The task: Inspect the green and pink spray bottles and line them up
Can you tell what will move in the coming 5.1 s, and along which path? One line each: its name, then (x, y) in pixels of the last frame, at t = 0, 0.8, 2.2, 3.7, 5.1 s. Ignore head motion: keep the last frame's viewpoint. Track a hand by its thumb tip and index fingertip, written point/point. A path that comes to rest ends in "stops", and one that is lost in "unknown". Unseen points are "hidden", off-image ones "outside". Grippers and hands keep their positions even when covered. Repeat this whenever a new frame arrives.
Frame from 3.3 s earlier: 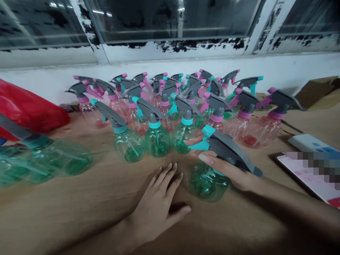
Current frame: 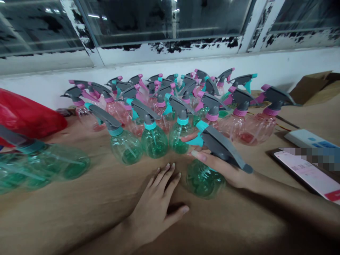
green spray bottle with grey and teal trigger: (208, 168) (208, 169) (209, 169) (216, 169) (214, 170)

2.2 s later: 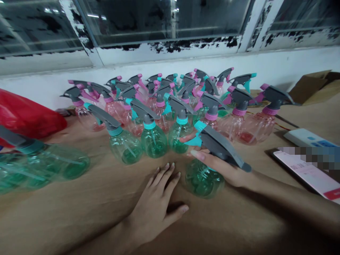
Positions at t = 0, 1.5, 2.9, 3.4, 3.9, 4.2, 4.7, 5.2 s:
green spray bottle with grey and teal trigger: (207, 168) (208, 167) (208, 168) (208, 168) (205, 175) (200, 189) (131, 224) (80, 180)
left hand: (186, 206)/(181, 175) (186, 206)/(180, 176) (187, 207)/(181, 176) (187, 207)/(181, 176) (183, 204)/(179, 177) (182, 216)/(176, 177) (141, 247)/(117, 214) (73, 198)/(56, 179)
right hand: (192, 155)/(186, 143) (193, 155)/(188, 143) (193, 154)/(188, 143) (193, 156)/(188, 143) (194, 157)/(192, 158) (180, 177)/(174, 161) outside/(70, 206) (37, 209)/(67, 162)

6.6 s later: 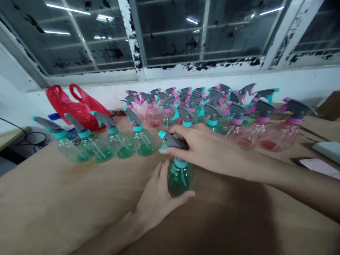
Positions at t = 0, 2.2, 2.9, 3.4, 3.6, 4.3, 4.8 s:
green spray bottle with grey and teal trigger: (180, 169) (236, 155) (235, 156) (236, 155) stops
left hand: (189, 189)/(172, 154) (219, 186)/(210, 161) (218, 186)/(210, 162) stops
right hand: (165, 147)/(165, 136) (229, 138)/(223, 131) (229, 139)/(220, 130) (233, 142)/(224, 135) (233, 140)/(228, 146) (232, 140)/(219, 128) (232, 140)/(219, 129)

